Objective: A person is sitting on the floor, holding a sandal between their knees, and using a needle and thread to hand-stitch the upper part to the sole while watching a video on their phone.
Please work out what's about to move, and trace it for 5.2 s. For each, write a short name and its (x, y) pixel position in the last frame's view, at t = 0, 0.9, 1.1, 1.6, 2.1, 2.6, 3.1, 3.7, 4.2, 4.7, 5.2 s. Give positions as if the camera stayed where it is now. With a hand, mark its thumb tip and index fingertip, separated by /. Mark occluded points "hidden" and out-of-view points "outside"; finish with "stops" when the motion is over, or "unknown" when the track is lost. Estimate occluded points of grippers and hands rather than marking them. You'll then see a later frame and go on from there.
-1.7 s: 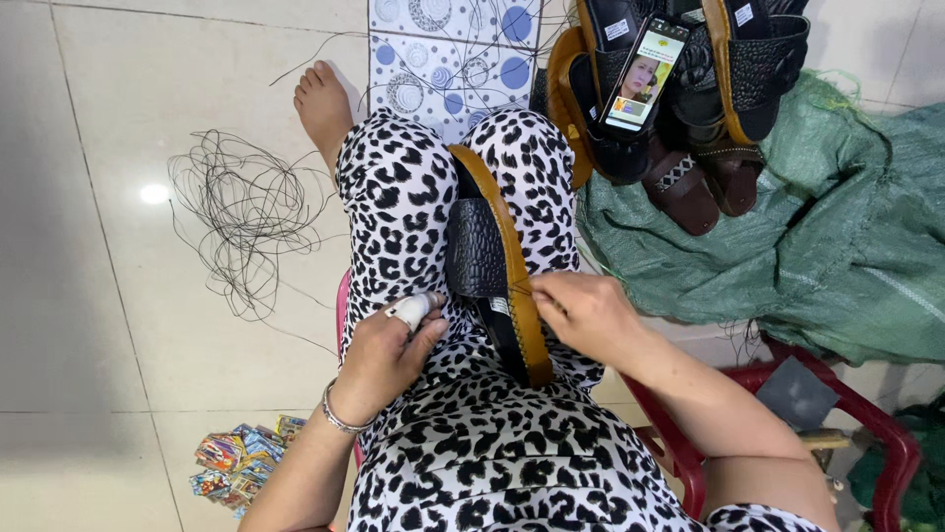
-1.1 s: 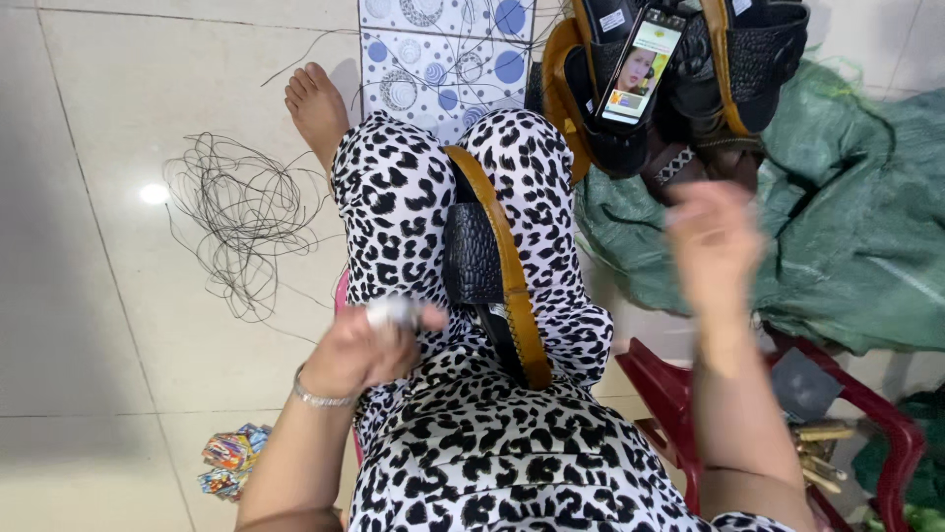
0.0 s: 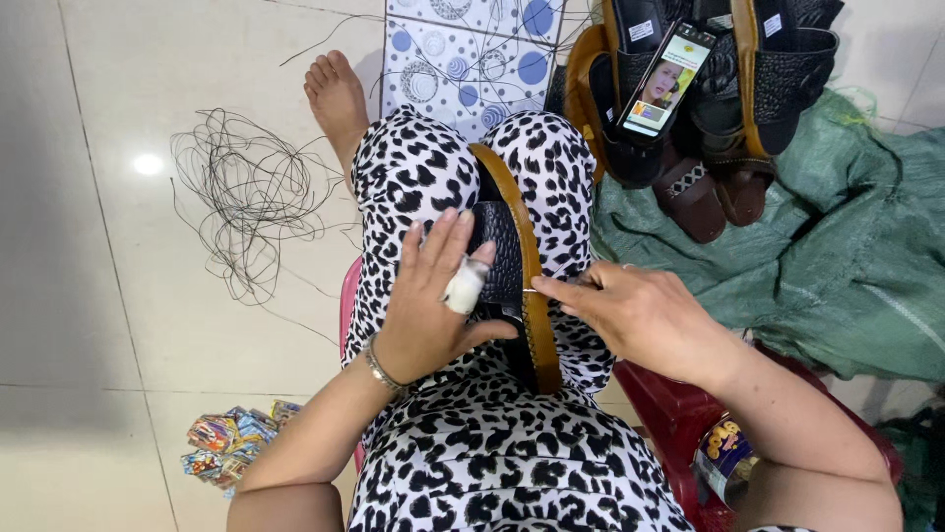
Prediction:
stitching awl needle: (537, 291) (541, 279) (542, 276) (645, 284) (605, 352) hidden hidden hidden hidden hidden (559, 264)
black stitching thread: hidden hidden hidden (549, 288) (540, 302) hidden hidden (514, 301) (521, 292) (529, 283) (536, 274)
left hand: (518, 339)/(492, 246) (488, 379)/(493, 365) (480, 321)/(474, 311) (416, 303)/(385, 273) (407, 300)/(378, 265) (311, 283)/(300, 284) (420, 296)/(423, 284) (452, 314)/(454, 298) (467, 333)/(437, 344) (520, 425)/(527, 387) (480, 365)/(450, 389)
right hand: (575, 314)/(541, 291) (533, 300)/(538, 295) (530, 296)/(536, 293) (617, 316)/(601, 288) (557, 363)/(552, 358) (734, 213)/(734, 211) (674, 232)/(672, 226) (521, 296)/(521, 289) (744, 188)/(746, 182) (639, 243)/(642, 223) (569, 270)/(560, 316)

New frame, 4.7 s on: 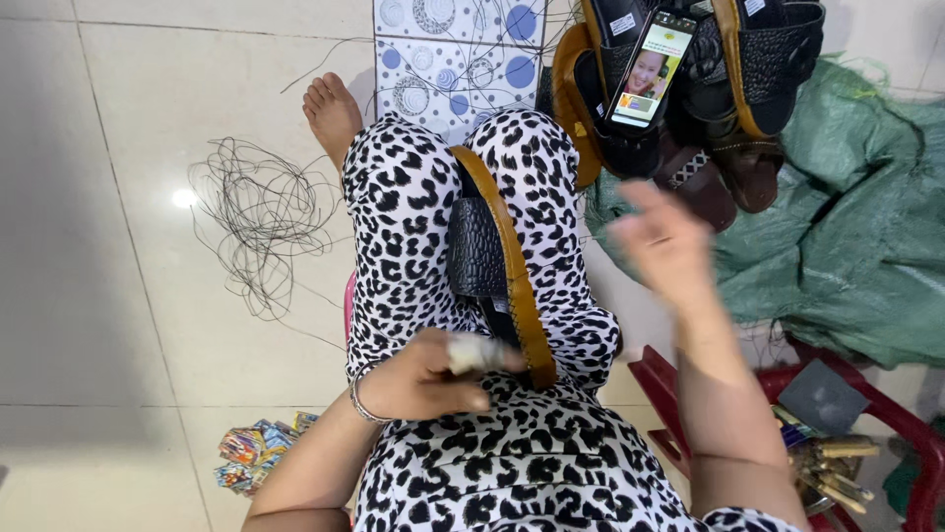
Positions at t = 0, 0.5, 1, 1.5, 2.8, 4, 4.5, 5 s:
stitching awl needle: hidden (537, 253) (551, 248) (562, 265) (526, 265) (577, 312) hidden hidden
left hand: (502, 411)/(510, 375) (473, 361)/(445, 386) (366, 284)/(320, 241) (526, 322)/(485, 230) (465, 314)/(464, 291) (415, 304)/(391, 273) (414, 302)/(396, 270) (243, 287)/(233, 280)
right hand: (626, 232)/(627, 211) (545, 258)/(543, 305) (581, 267)/(555, 238) (571, 288)/(540, 276) (517, 287)/(504, 252) (536, 334)/(532, 319) (563, 317)/(571, 321) (807, 176)/(810, 165)

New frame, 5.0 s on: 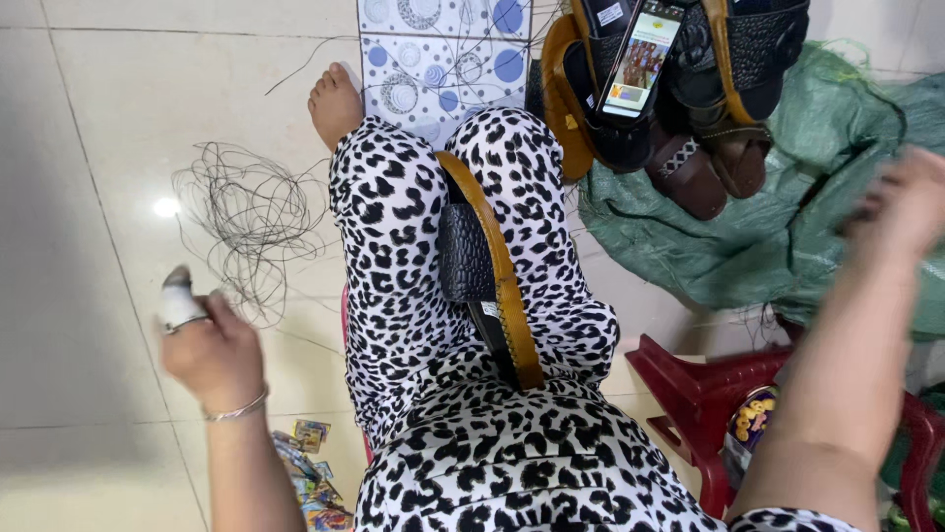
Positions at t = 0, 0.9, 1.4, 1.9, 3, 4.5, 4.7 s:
stitching awl needle: hidden hidden (551, 251) (540, 270) hidden (793, 173) (756, 193)
left hand: (226, 296)/(215, 290) (476, 348)/(440, 368) (337, 294)/(285, 254) (511, 322)/(473, 236) (466, 305)/(467, 313) (276, 310)/(277, 291) (272, 301)/(255, 280)
right hand: (797, 160)/(801, 149) (562, 237)/(551, 293) (577, 264)/(551, 227) (545, 283)/(517, 273) (494, 279)/(496, 276) (784, 155)/(774, 154) (899, 216)/(902, 211)

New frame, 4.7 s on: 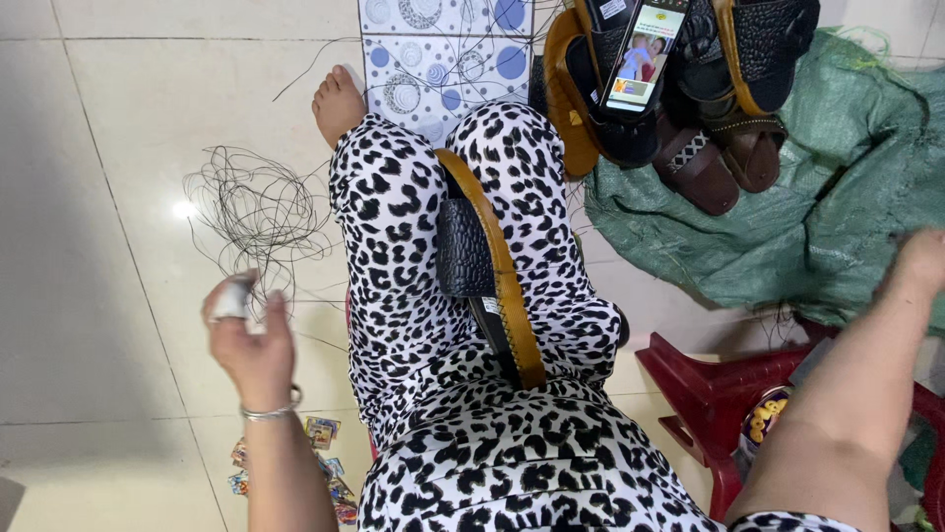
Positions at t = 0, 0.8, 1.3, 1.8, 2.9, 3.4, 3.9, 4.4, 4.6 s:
black sandal with tan sole: (484, 267) (484, 267) (484, 267) (484, 267) (468, 271) (494, 288) (488, 282) (484, 270) (480, 270)
stitching awl needle: (759, 192) (560, 298) (585, 230) (519, 278) (485, 263) (525, 283) (527, 281) (530, 279) (513, 282)
black stitching thread: hidden (509, 298) (501, 290) (494, 281) hidden hidden hidden (512, 288) (521, 284)
left hand: (273, 304)/(257, 283) (451, 345)/(421, 297) (460, 374)/(443, 392) (434, 323)/(371, 250) (492, 322)/(436, 262) (491, 360)/(491, 354) (495, 323)/(488, 329) (474, 312)/(474, 321) (476, 312)/(474, 329)
right hand: (916, 214)/(919, 208) (530, 306)/(524, 312) (572, 226)/(569, 268) (550, 290)/(509, 271) (488, 273)/(488, 255) (530, 298)/(518, 266) (528, 299)/(509, 271) (569, 292)/(535, 275) (551, 291)/(516, 279)

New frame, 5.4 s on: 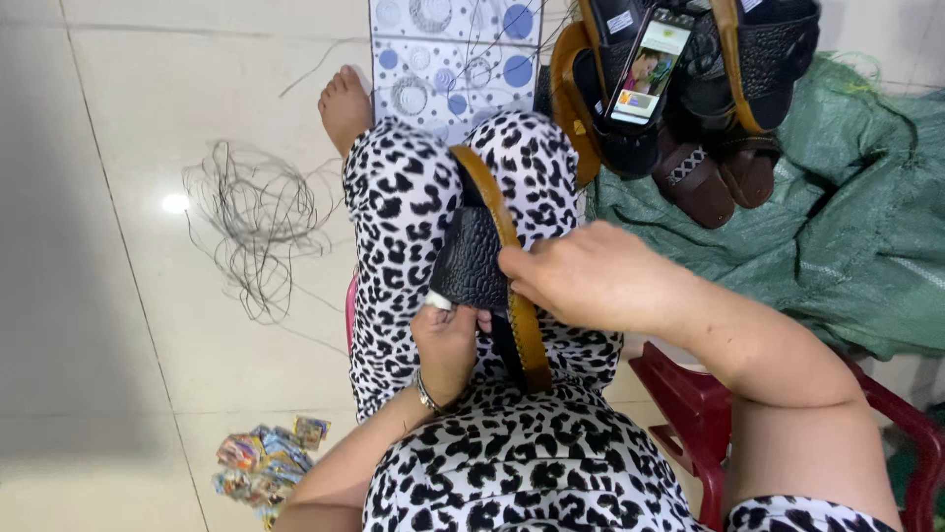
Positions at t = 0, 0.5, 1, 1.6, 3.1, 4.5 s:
stitching awl needle: (595, 272) (640, 264) (630, 277) (617, 293) (879, 258) (680, 205)
black stitching thread: (566, 270) (594, 256) (522, 289) (520, 284) hidden hidden
left hand: (476, 308)/(486, 325) (475, 327)/(471, 339) (412, 316)/(409, 319) (374, 296)/(371, 301) (262, 309)/(255, 295) (216, 304)/(213, 326)
right hand: (518, 285)/(527, 288) (671, 303)/(626, 256) (565, 355)/(566, 351) (580, 320)/(576, 280) outside/(938, 216) (659, 212)/(665, 161)

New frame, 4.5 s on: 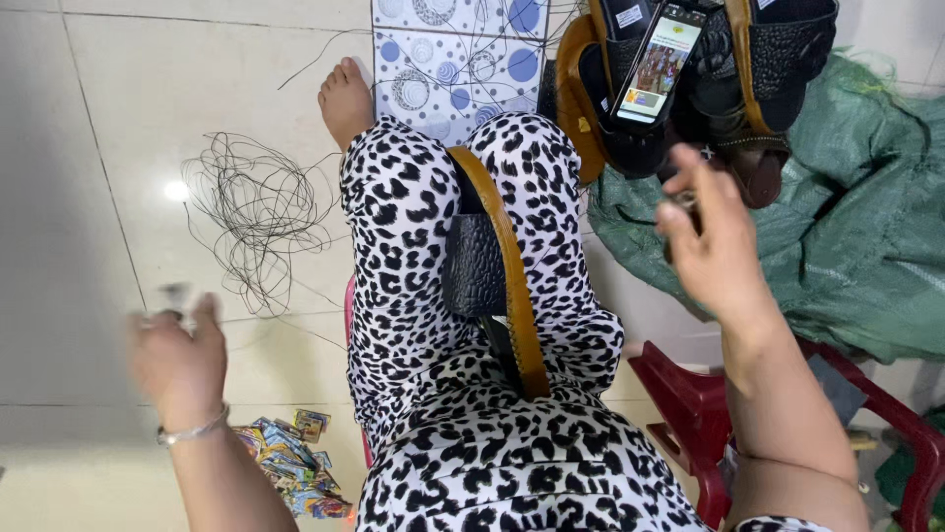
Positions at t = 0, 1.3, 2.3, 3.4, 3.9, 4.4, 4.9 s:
stitching awl needle: (688, 211) hidden (531, 287) (686, 298) (594, 291) (634, 259) (616, 268)
black stitching thread: hidden hidden (516, 281) (604, 293) (521, 280) stops
left hand: (215, 303)/(213, 324) (468, 373)/(470, 361) (480, 309)/(480, 299) (479, 324)/(487, 331) (432, 329)/(436, 306) (416, 322)/(413, 293) (303, 301)/(289, 286)
right hand: (666, 219)/(673, 165) (515, 288)/(515, 286) (554, 297)/(548, 295) (650, 318)/(645, 299) (552, 328)/(550, 305) (547, 279)/(532, 265) unknown

